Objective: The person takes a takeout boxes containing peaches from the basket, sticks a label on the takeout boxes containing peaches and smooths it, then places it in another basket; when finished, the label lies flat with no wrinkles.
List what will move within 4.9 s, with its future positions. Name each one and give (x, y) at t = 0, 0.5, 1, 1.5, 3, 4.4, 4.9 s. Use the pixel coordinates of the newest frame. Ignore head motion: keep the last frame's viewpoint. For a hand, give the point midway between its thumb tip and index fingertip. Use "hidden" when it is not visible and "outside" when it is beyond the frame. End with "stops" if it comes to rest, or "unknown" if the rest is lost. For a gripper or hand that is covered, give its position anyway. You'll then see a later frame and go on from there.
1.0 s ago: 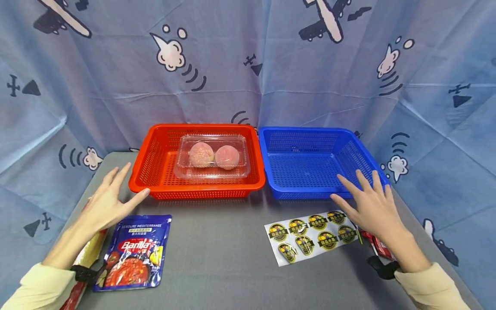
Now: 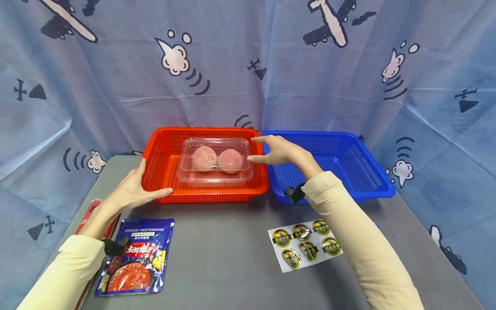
clear plastic box of peaches: (215, 161) (215, 161) (212, 161) (210, 161) (202, 153) (242, 203) (232, 243)
right hand: (259, 150) (245, 146) (242, 150) (244, 154) (235, 149) (297, 196) (290, 231)

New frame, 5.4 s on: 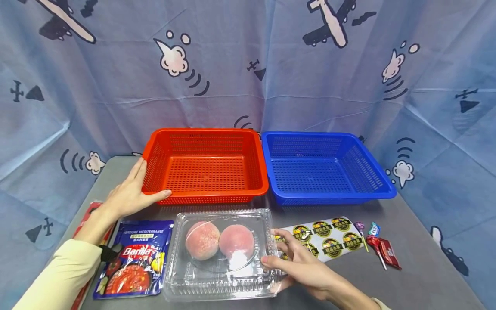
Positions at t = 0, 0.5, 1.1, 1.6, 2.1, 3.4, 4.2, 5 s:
left hand: (167, 173) (166, 172) (166, 173) (172, 181) (201, 233) (209, 241) stops
right hand: (274, 244) (269, 240) (271, 240) (296, 231) (314, 229) (312, 251) (313, 252) (315, 256)

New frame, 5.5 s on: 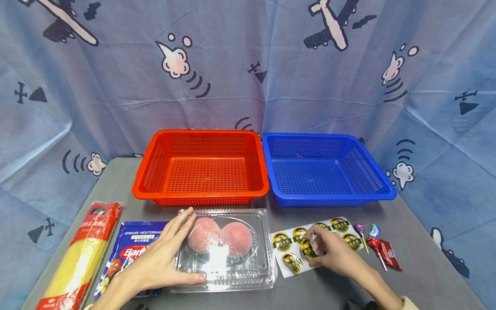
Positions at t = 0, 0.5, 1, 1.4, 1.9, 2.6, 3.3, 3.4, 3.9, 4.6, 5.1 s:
round yellow and black label: (308, 249) (298, 238) (271, 234) (243, 227) (222, 231) (211, 237) (212, 239) (213, 239) hidden hidden hidden
right hand: (315, 252) (305, 240) (278, 238) (256, 230) (234, 231) (223, 236) (223, 237) (223, 237) (211, 245) (216, 246) (214, 252)

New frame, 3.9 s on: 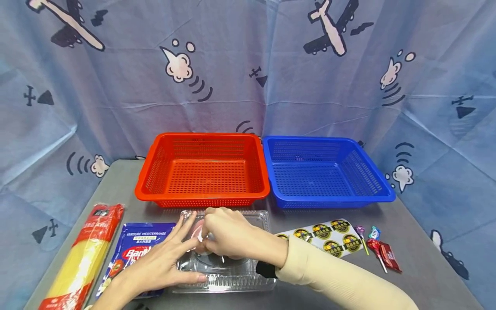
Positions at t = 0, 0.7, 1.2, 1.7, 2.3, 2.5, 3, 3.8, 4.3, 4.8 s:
left hand: (217, 261) (217, 250) (217, 264) (217, 264) (215, 265) (215, 265) (216, 264) (217, 264) (218, 257) (208, 235)
right hand: (212, 246) (218, 246) (215, 253) (220, 248) (234, 249) (238, 250) (244, 253) (237, 244) (240, 241) (252, 240)

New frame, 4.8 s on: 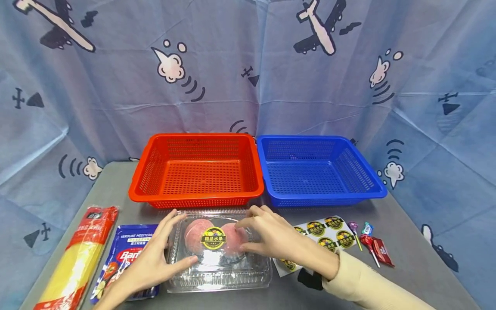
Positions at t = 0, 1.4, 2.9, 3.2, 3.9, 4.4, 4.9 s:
clear plastic box of peaches: (219, 250) (220, 251) (254, 235) (274, 203) (299, 162) (304, 171) (309, 173)
round yellow and black label: (213, 239) (213, 240) (245, 220) (266, 189) (298, 149) (307, 163) (306, 163)
left hand: (203, 235) (189, 241) (212, 223) (234, 195) (275, 152) (290, 158) (300, 176)
right hand: (246, 238) (370, 188) (379, 184) stops

